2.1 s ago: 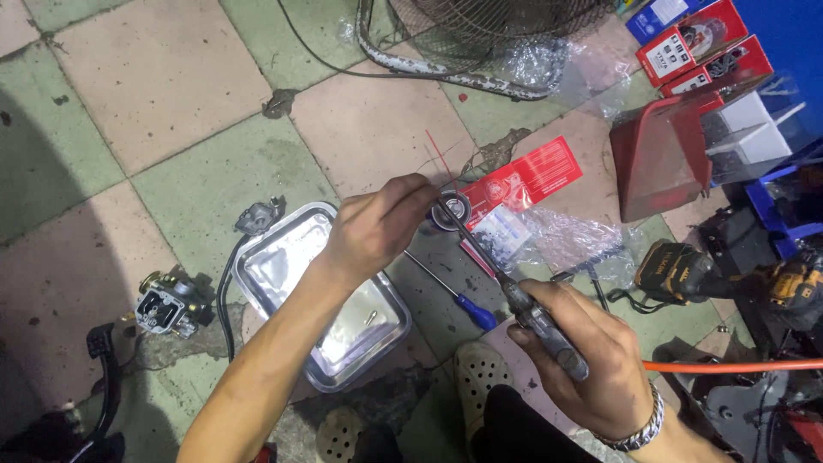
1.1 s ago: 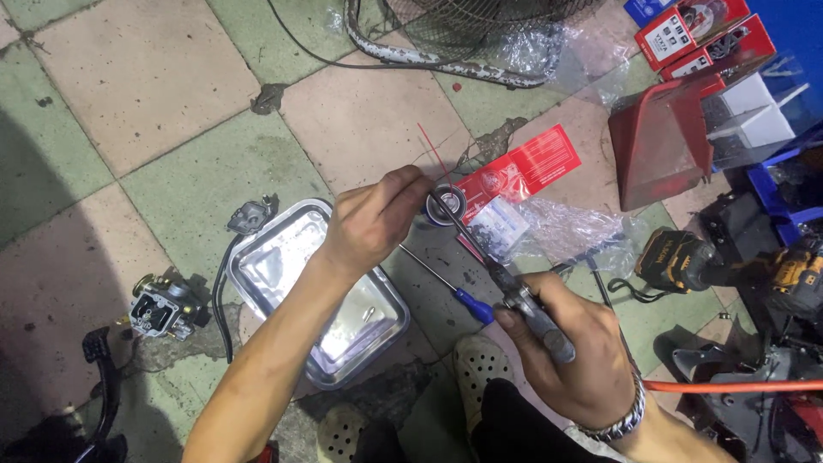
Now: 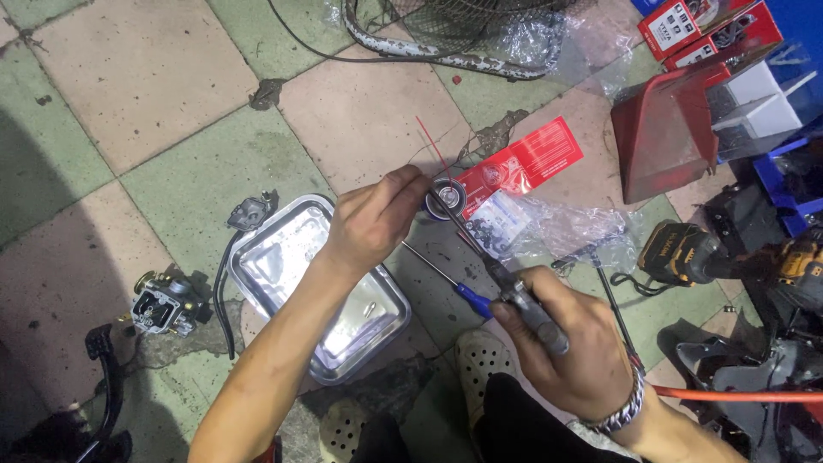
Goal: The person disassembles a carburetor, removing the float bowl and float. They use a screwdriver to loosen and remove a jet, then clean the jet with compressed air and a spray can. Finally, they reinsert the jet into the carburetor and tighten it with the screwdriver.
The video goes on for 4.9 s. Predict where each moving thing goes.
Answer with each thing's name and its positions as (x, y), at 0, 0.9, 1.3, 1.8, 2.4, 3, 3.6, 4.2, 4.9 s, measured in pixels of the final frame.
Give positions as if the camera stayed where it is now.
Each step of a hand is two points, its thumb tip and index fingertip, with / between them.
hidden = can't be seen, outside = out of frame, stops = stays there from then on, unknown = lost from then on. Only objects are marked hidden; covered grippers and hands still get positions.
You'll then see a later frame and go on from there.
air blow gun with orange hose: (517, 295) (511, 290) (505, 307) (505, 315) (507, 301) (465, 299) (461, 309) stops
small metal carburetor jet: hidden hidden (381, 191) (394, 191) (389, 182) (71, 369) outside (26, 452) outside
left hand: (419, 189)/(428, 181) (420, 191)/(423, 185) (372, 186)/(378, 179) (379, 190)/(381, 177) (383, 197)/(384, 182) (113, 377)/(88, 383) outside (110, 449)/outside outside
right hand: (496, 313)/(509, 294) (495, 306)/(502, 278) (492, 323)/(491, 285) (493, 325)/(495, 299) (497, 320)/(498, 284) (458, 315)/(460, 285) (452, 324)/(452, 290) stops

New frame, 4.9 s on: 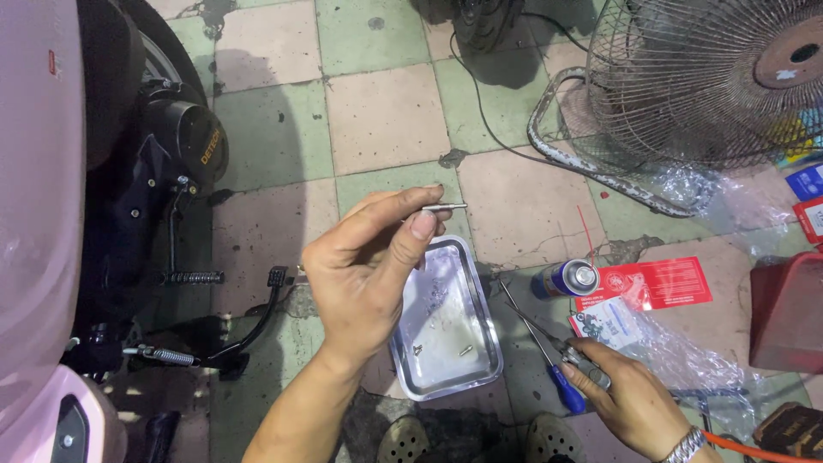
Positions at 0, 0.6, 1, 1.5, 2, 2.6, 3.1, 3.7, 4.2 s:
small metal carburetor jet: (444, 207) (453, 206) (454, 208) (451, 215) (327, 231) (298, 271) hidden hidden hidden
metal carburetor body: (330, 269) (330, 269) (330, 269) (330, 269) (330, 269) (330, 269) (329, 267) (350, 298) (468, 332)
left hand: (430, 220)/(431, 200) (441, 217)/(439, 197) (441, 217)/(438, 202) (441, 222)/(438, 212) (311, 237)/(317, 233) (288, 276)/(289, 276) (295, 261)/(303, 266) (315, 286)/(325, 295) (451, 314)/(454, 317)
right hand: (564, 371)/(568, 349) (565, 369)/(570, 346) (564, 369)/(570, 346) (563, 369)/(568, 347) (589, 381)/(564, 347) (557, 375)/(548, 328) (338, 267)/(353, 267) (361, 331)/(362, 289) (483, 365)/(460, 322)

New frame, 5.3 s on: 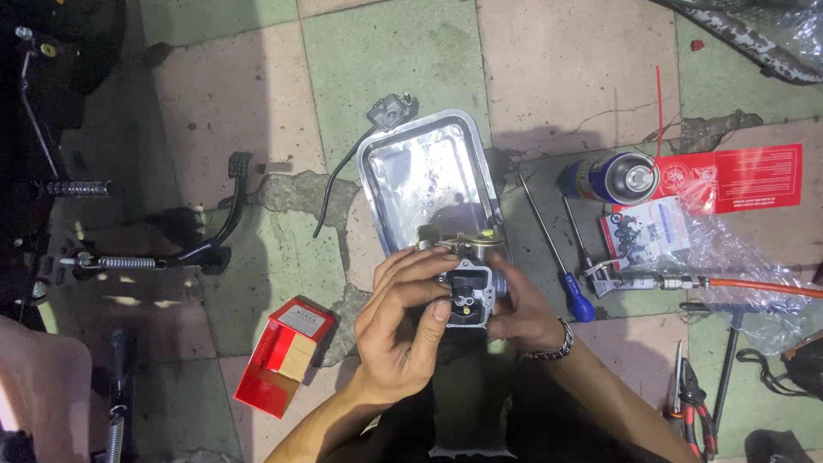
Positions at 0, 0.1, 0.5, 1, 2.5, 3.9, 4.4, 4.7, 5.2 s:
metal carburetor body: (468, 289) (466, 290) (472, 279) (486, 266) (510, 277) (502, 268) stops
left hand: (444, 305)/(445, 294) (444, 306)/(445, 296) (461, 307)/(459, 298) (468, 300)/(461, 274) (478, 292)/(469, 291) stops
right hand: (490, 328)/(469, 255) (486, 327)/(464, 256) (476, 326)/(467, 263) (471, 317)/(469, 236) (471, 312)/(511, 262) (474, 307)/(515, 258) (476, 301)/(514, 254) stops

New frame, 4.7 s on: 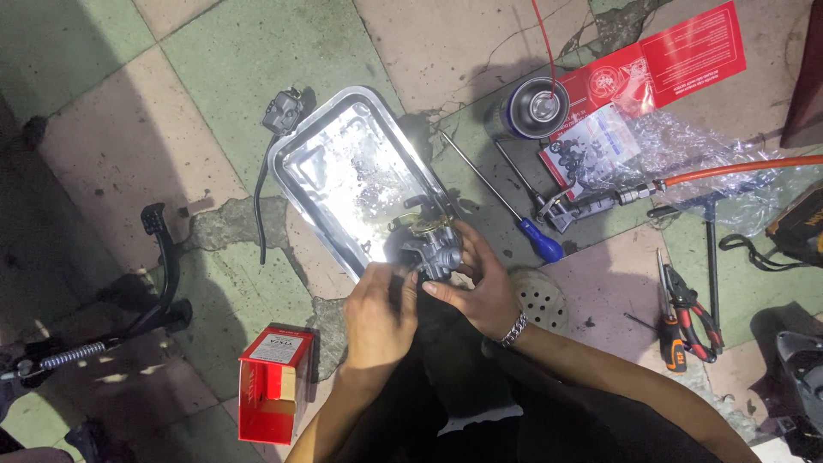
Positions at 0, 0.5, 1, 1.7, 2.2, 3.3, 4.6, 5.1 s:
metal carburetor body: (428, 246) (425, 247) (429, 243) (431, 237) (437, 255) (395, 241) (349, 263) (350, 265)
screwdriver with black and orange handle: (670, 323) (670, 323) (670, 323) (670, 323) (670, 323) (557, 305) (510, 307) (511, 308)
left hand: (413, 275)/(405, 279) (417, 274)/(406, 282) (416, 274)/(410, 273) (413, 270)/(404, 273) (382, 227)/(388, 211) (373, 233)/(377, 207) (343, 263)/(334, 222) (346, 266)/(335, 225)
right hand: (419, 290)/(452, 225) (425, 283)/(453, 226) (425, 284)/(457, 224) (425, 279)/(459, 222) (460, 276)/(472, 238) (560, 332)/(560, 291) (506, 328)/(500, 298) (508, 330)/(500, 297)

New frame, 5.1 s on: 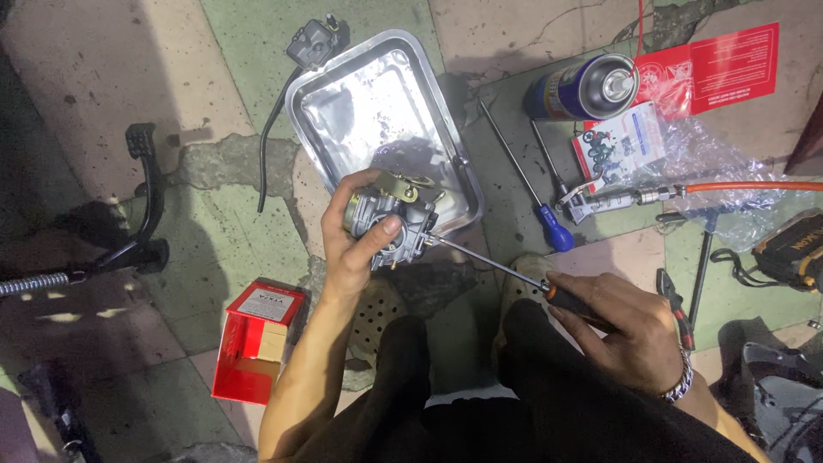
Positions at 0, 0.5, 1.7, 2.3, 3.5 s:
right hand: (554, 310)/(551, 276) (554, 312)/(550, 277) (561, 317)/(560, 280) (564, 315)/(559, 282) (562, 319)/(556, 292)

